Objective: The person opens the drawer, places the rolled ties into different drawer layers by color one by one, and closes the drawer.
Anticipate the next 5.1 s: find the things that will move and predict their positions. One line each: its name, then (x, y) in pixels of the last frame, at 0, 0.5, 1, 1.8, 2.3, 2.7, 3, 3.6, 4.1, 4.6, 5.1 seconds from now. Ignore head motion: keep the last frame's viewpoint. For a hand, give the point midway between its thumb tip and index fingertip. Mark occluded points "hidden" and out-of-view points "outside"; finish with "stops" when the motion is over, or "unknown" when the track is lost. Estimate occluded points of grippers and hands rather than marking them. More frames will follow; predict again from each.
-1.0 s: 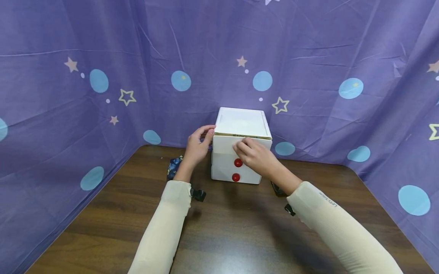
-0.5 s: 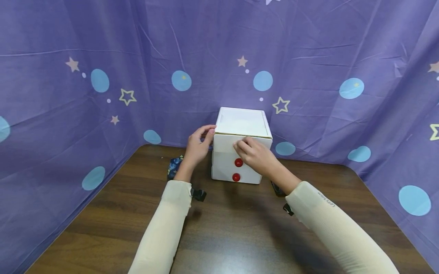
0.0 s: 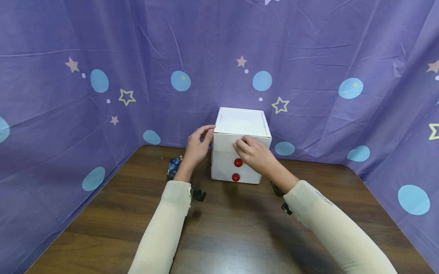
right hand: (232, 143) (232, 142) (230, 145) (224, 160) (225, 165) (227, 162) stops

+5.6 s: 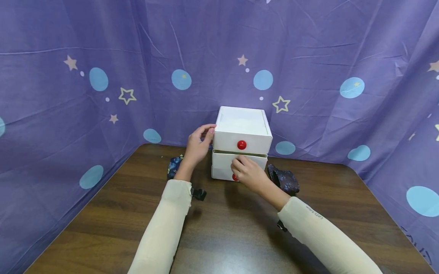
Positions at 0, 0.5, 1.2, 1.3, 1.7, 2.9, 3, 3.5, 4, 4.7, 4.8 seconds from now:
white drawer with red knob: (239, 163) (239, 164) (240, 165) (240, 165) (240, 166) (240, 168) (240, 168) (240, 169) (240, 171) stops
right hand: (230, 165) (230, 166) (231, 169) (231, 169) (231, 170) (231, 177) (231, 177) (231, 179) (231, 182) (231, 185) (231, 186)

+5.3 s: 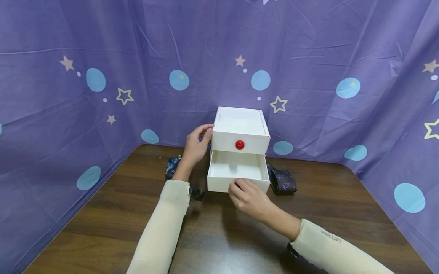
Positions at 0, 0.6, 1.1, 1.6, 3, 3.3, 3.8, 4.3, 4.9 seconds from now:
right hand: (228, 188) (228, 191) (228, 193) (227, 194) (226, 201) (224, 203) (229, 188) (252, 173) (274, 170)

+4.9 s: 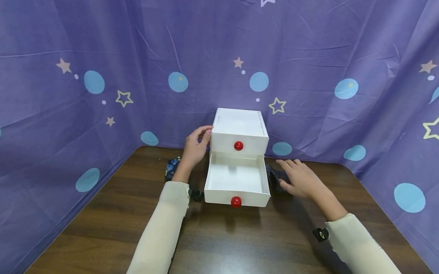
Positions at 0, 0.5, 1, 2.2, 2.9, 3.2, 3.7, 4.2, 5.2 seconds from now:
dark purple patterned rolled tie: (279, 181) (280, 181) (280, 180) (279, 175) (286, 168) (288, 167) (287, 166) (285, 162) (264, 159)
right hand: (273, 170) (276, 183) (274, 183) (272, 175) (279, 168) (283, 167) (283, 166) (281, 163) (263, 158)

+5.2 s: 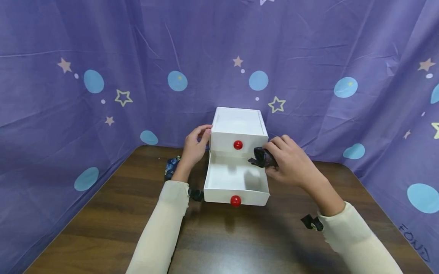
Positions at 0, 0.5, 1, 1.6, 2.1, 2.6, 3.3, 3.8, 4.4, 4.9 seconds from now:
dark purple patterned rolled tie: (264, 158) (249, 162) (241, 165) (239, 167) (240, 168) (241, 170) (243, 167) stops
right hand: (263, 157) (247, 163) (237, 168) (234, 172) (235, 174) (234, 177) (232, 173) (229, 178) (223, 191) (220, 201)

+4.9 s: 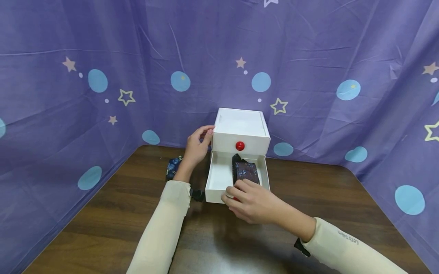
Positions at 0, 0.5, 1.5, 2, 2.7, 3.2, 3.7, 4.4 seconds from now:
white drawer with red knob: (238, 180) (238, 180) (238, 178) (238, 177) (238, 176) (239, 175) (239, 173) (238, 171)
right hand: (221, 202) (225, 205) (228, 198) (229, 194) (229, 189) (229, 188) (228, 185) (229, 181)

